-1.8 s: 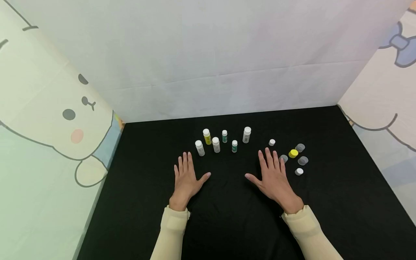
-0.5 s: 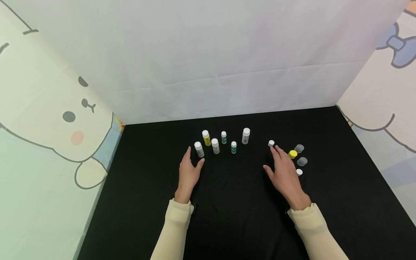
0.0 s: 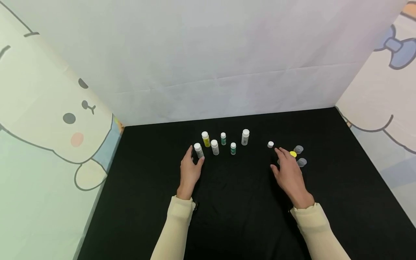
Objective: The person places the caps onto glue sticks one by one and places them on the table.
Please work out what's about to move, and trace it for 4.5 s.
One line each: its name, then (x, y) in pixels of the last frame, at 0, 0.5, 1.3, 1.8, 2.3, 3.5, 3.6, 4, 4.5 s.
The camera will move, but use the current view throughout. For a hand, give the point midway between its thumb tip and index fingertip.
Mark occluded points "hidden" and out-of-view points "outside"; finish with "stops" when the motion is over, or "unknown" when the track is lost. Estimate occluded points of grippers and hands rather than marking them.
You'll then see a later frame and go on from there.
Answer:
white glue stick: (199, 151) (199, 151) (199, 151) (199, 151) (200, 152) (206, 159) (207, 159) (209, 162) (212, 163)
clear plastic cap: (282, 160) (282, 160) (280, 163) (280, 162) (278, 162) (271, 161) (270, 161) (266, 161) (258, 161)
left hand: (196, 152) (197, 150) (199, 151) (200, 151) (200, 154) (208, 160) (209, 161) (211, 163) (214, 164)
right hand: (277, 159) (280, 159) (282, 163) (283, 163) (281, 162) (274, 162) (273, 161) (269, 161) (261, 161)

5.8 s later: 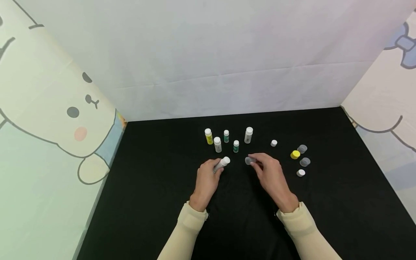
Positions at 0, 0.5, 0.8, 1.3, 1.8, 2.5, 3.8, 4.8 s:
white glue stick: (222, 164) (224, 166) (224, 166) (225, 167) (226, 167) (227, 169) stops
clear plastic cap: (250, 160) (244, 162) (242, 163) (239, 163) (236, 164) (235, 165) (234, 168) (232, 168)
left hand: (223, 166) (225, 167) (225, 167) (227, 169) (228, 169) (229, 170) (232, 172) (230, 175)
right hand: (251, 161) (246, 163) (244, 163) (240, 164) (238, 164) (237, 165) (235, 168) (232, 169)

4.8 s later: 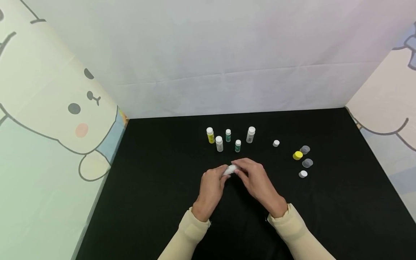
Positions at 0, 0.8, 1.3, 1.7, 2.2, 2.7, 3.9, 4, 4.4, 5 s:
white glue stick: (228, 171) (222, 171) (215, 173) (208, 173) (202, 174) (201, 174) (201, 175) (201, 175) (201, 179) (201, 179)
clear plastic cap: (233, 168) (225, 163) (216, 164) (210, 165) (202, 167) stops
left hand: (231, 174) (225, 173) (216, 178) (209, 179) (201, 180) (201, 180) (202, 180) (202, 178) (205, 167) (214, 157)
right hand: (234, 168) (224, 164) (214, 166) (207, 167) (201, 168) (201, 169) (202, 168) (203, 168) (215, 165) (236, 162)

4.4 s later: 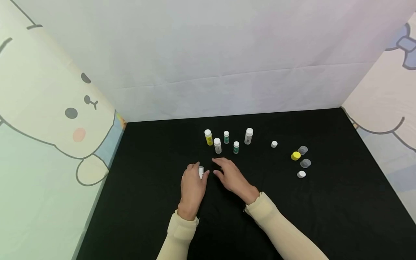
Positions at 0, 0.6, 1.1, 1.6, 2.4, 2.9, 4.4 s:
left hand: (203, 169) (213, 159) (216, 155) (218, 151) (218, 146) stops
right hand: (213, 167) (235, 164) (251, 160) (266, 157) (293, 157) (311, 158) (311, 160)

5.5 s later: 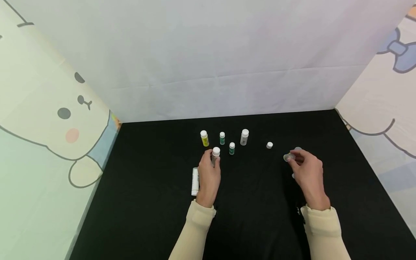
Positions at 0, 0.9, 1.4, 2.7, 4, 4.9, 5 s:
white glue stick: (215, 155) (221, 163) (223, 167) (226, 171) (225, 175) (225, 178) (225, 178)
clear plastic cap: (289, 157) (259, 158) (251, 160) (236, 163) (232, 169) stops
left hand: (218, 156) (224, 164) (226, 168) (228, 173) (229, 175) (229, 179) (229, 179)
right hand: (293, 156) (262, 158) (253, 160) (238, 163) (232, 170) stops

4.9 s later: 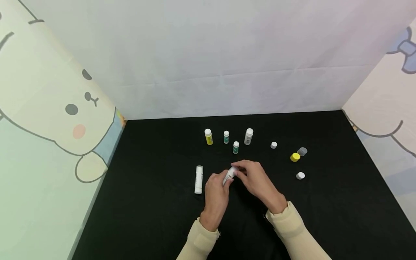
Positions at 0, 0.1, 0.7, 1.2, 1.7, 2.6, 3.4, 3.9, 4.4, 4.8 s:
white glue stick: (228, 177) (228, 177) (228, 179) (227, 178) (224, 176) (216, 174) (211, 172) stops
clear plastic cap: (233, 170) (233, 170) (232, 172) (232, 171) (228, 169) (218, 166) (211, 167) stops
left hand: (233, 178) (233, 178) (232, 180) (232, 178) (227, 176) (216, 176) (210, 179) stops
right hand: (234, 171) (234, 171) (233, 173) (233, 172) (228, 169) (215, 168) (210, 170) stops

